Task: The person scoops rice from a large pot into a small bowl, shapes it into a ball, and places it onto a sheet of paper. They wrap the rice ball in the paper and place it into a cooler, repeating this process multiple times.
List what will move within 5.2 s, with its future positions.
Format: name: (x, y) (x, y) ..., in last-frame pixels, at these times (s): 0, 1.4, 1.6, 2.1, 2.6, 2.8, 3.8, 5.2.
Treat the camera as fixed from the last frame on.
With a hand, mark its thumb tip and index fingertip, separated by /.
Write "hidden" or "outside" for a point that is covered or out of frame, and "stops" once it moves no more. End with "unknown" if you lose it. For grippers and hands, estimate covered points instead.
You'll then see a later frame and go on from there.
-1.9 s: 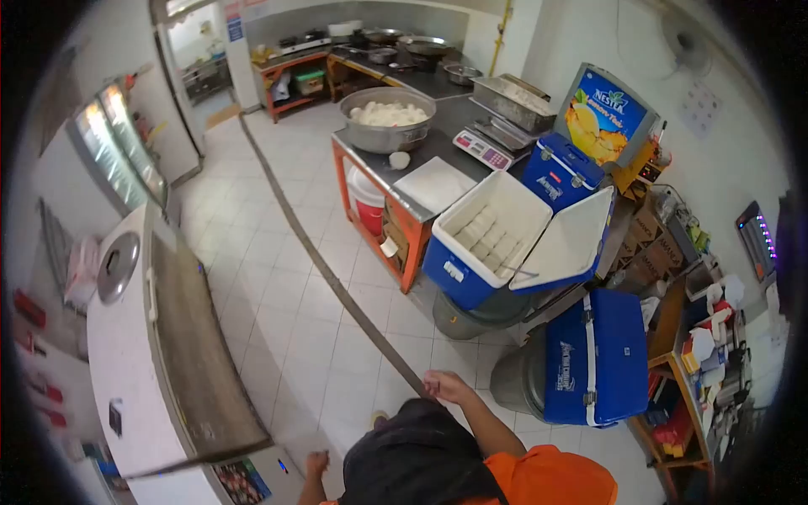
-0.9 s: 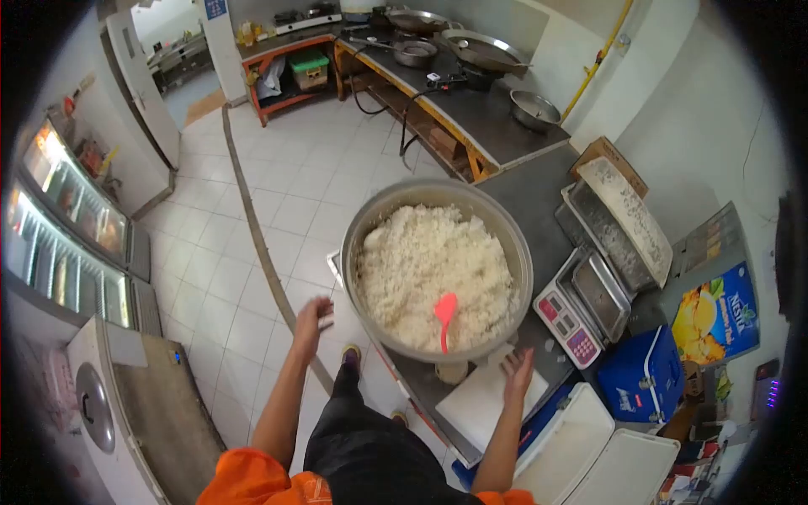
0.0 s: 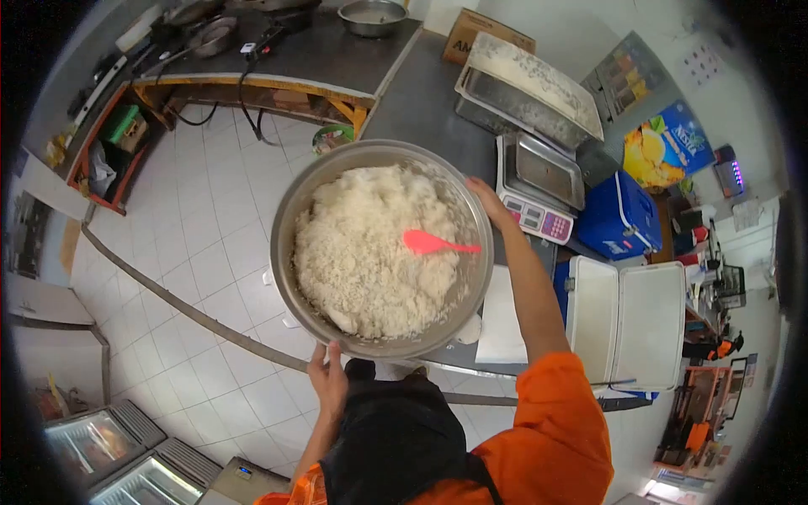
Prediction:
pink rice paddle: (429, 242) (429, 242) (429, 242) (429, 242) (419, 233) (414, 226) (376, 310) (396, 308)
small white cup: (468, 330) (518, 329) (542, 314) (554, 314) (418, 385) (373, 389) (341, 357) (341, 380)
molded rice ball: hidden (516, 327) (538, 316) (520, 318) stops
left hand: (335, 342)/(333, 335) (528, 342)/(520, 307) (519, 354)/(505, 323) (491, 362)/(483, 360) (400, 376)/(420, 369) (349, 384)/(370, 374) (322, 349)/(326, 345) (309, 379)/(323, 362)
right hand: (468, 178)/(462, 180) (530, 316)/(511, 315) (545, 314)/(545, 302) (551, 322)/(562, 306) (442, 251)/(442, 238) (425, 242)/(432, 227) (377, 306)/(371, 307) (404, 306)/(401, 308)

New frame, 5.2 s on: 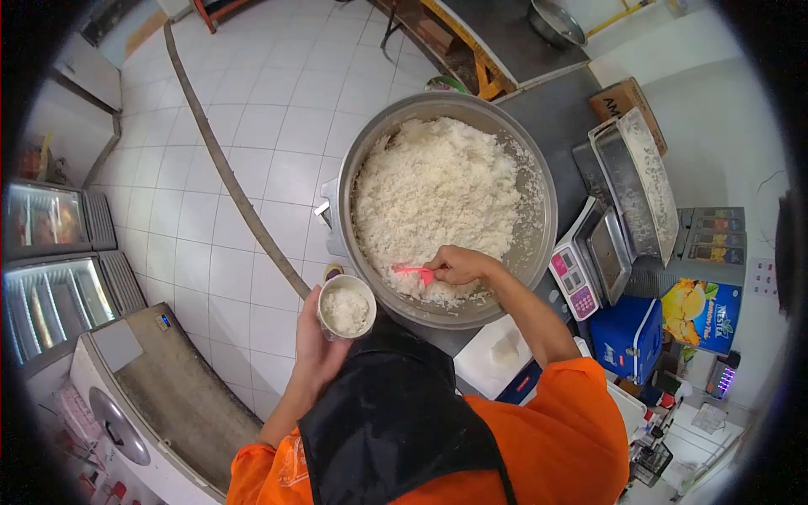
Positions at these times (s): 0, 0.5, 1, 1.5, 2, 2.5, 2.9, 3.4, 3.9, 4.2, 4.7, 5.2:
pink rice paddle: (420, 273) (446, 236) (450, 243) (445, 254) (388, 265) (395, 265) (452, 255) (460, 237) (456, 235) (480, 235) (441, 236) (468, 253)
small white cup: (346, 308) (433, 247) (437, 239) (395, 219) (311, 284) (333, 302) (370, 282) (446, 244) (445, 235) (437, 229) (430, 239) (436, 294)
molded rice ball: (345, 308) (392, 268) (431, 233) (395, 214) (311, 282) (333, 299) (370, 278) (447, 238) (444, 230) (438, 223) (429, 235) (435, 290)
left hand: (317, 287)/(343, 279) (424, 219)/(445, 221) (437, 219)/(459, 221) (384, 198)/(412, 197) (282, 268)/(313, 256) (307, 285)/(338, 279) (342, 270)/(379, 260) (449, 223)/(467, 227) (451, 214)/(470, 222) (433, 207)/(460, 210) (436, 213)/(453, 223) (438, 269)/(461, 273)
right hand: (438, 277)/(432, 276) (470, 263)/(465, 247) (478, 275)/(474, 264) (480, 277)/(478, 268) (421, 279)/(418, 272) (425, 278)/(422, 272) (479, 279)/(466, 266) (482, 292)/(495, 260) (475, 281)/(485, 255) (521, 274)/(527, 252) (478, 278)/(468, 261) (428, 347)/(522, 295)

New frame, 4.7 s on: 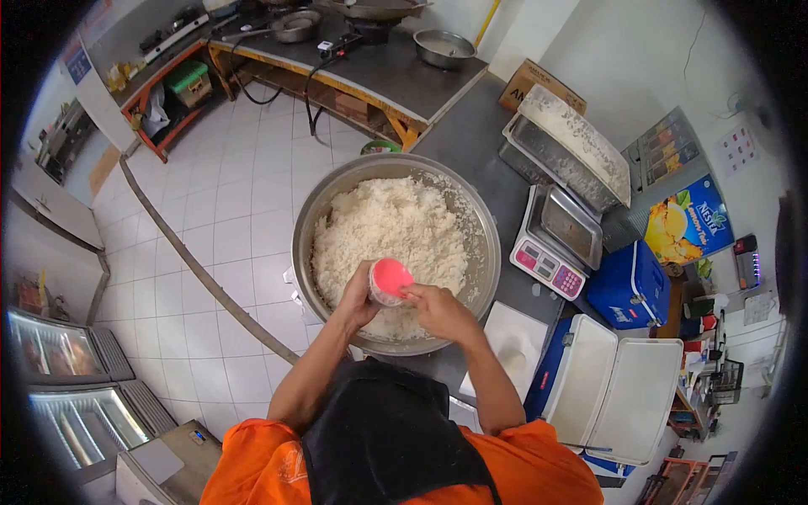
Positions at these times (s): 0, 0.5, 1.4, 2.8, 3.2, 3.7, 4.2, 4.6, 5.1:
pink rice paddle: (394, 279) (424, 284) stops
small white cup: (386, 285) (395, 325) (457, 341) stops
white wrapping paper sheet: (508, 353) (508, 353) (529, 363) (515, 360) (525, 354) (521, 346) (519, 359) stops
molded rice ball: (385, 283) (395, 323) (460, 340) stops
left hand: (374, 261)/(393, 263) (375, 301)/(399, 298) (477, 391)/(473, 391) (495, 348)/(499, 335) (520, 371)/(526, 360) (516, 376)/(521, 363) (512, 380)/(517, 371) (498, 374)/(505, 359) (497, 353)/(498, 336)
right hand: (421, 298)/(409, 288) (385, 363)/(451, 293) (526, 381)/(526, 378) (533, 364)/(531, 362) (537, 345)/(535, 343) (525, 340)/(527, 329) (520, 377)/(520, 368) (525, 378)/(528, 371) (526, 368)/(533, 365)

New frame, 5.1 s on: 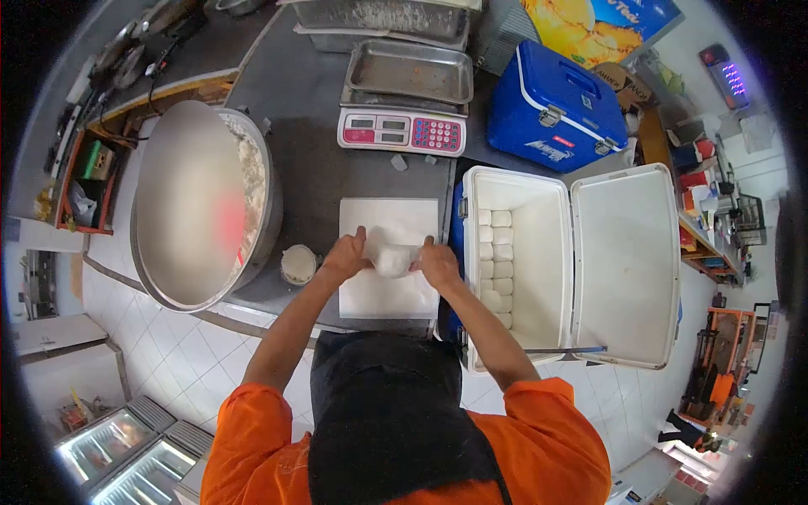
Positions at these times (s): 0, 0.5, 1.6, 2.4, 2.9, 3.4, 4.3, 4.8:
molded rice ball: (393, 260) (393, 263) (438, 285) (489, 279) (487, 283) (485, 284) (485, 284) hidden
white wrapping paper sheet: (393, 260) (393, 263) (439, 283) (494, 278) (491, 282) (487, 283) (485, 284) hidden
left hand: (367, 260)/(361, 238) (377, 278)/(375, 258) (438, 272)/(444, 274) (498, 312)/(492, 294) (498, 311)/(498, 294) (500, 323)/(497, 300) (455, 321)/(441, 310) (283, 301)/(289, 301)
right hand: (418, 265)/(430, 257) (404, 284)/(411, 251) (436, 309)/(461, 275) (498, 278)/(493, 263) (489, 284)/(480, 273) (489, 286)/(484, 277) (491, 274)/(490, 274) (459, 240)/(470, 232)

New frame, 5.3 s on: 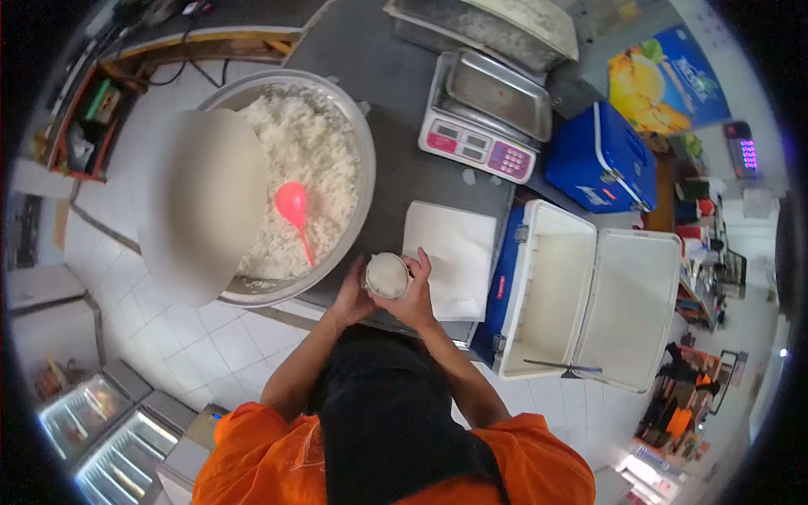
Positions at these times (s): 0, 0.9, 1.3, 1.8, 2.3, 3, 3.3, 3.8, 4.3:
pink rice paddle: (294, 210) (294, 210) (294, 210) (291, 208) (294, 138) (276, 155) (281, 134) (260, 165) (262, 214)
small white cup: (386, 276) (411, 285) (271, 338) (213, 317) (228, 309) stops
molded rice ball: (386, 274) (445, 264) stops
left hand: (361, 258)/(386, 261) (409, 276)/(409, 265) (246, 333)/(268, 325) (195, 310)/(209, 302) (204, 294)/(224, 287) stops
right hand: (371, 299)/(417, 249) (487, 334)/(498, 323) (292, 245)/(298, 242) (300, 235)/(308, 220) (296, 159)/(310, 148) (278, 176)/(280, 164) (282, 146)/(288, 142) (261, 175)/(268, 171) (269, 227)/(270, 213)

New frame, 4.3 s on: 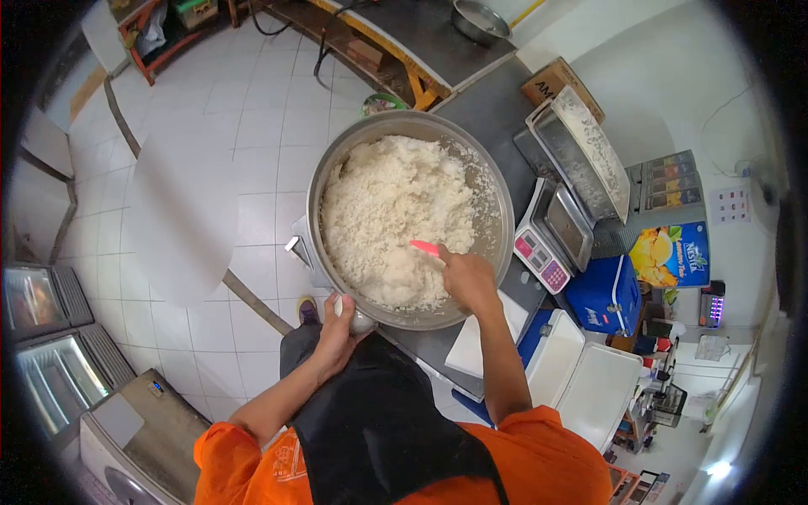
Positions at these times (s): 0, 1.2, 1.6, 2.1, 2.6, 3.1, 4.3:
pink rice paddle: (427, 249) (415, 280) (446, 242) (475, 244) (392, 291) (443, 235) (439, 251)
small white cup: (355, 316) (348, 317) (405, 260) (408, 240) (352, 241) (400, 251) (420, 255)
molded rice ball: hidden hidden hidden (411, 236) (353, 236) (405, 247) (418, 251)
left hand: (345, 294)/(349, 290) (341, 295)/(341, 292) (388, 242)/(402, 239) (398, 219)/(417, 221) (327, 222)/(352, 213) (386, 225)/(401, 224) (414, 229)/(429, 235)
right hand: (449, 268)/(442, 255) (431, 283)/(420, 290) (451, 251)/(444, 245) (497, 270)/(493, 250) (402, 292)/(389, 290) (454, 253)/(440, 239) (458, 273)/(447, 262)

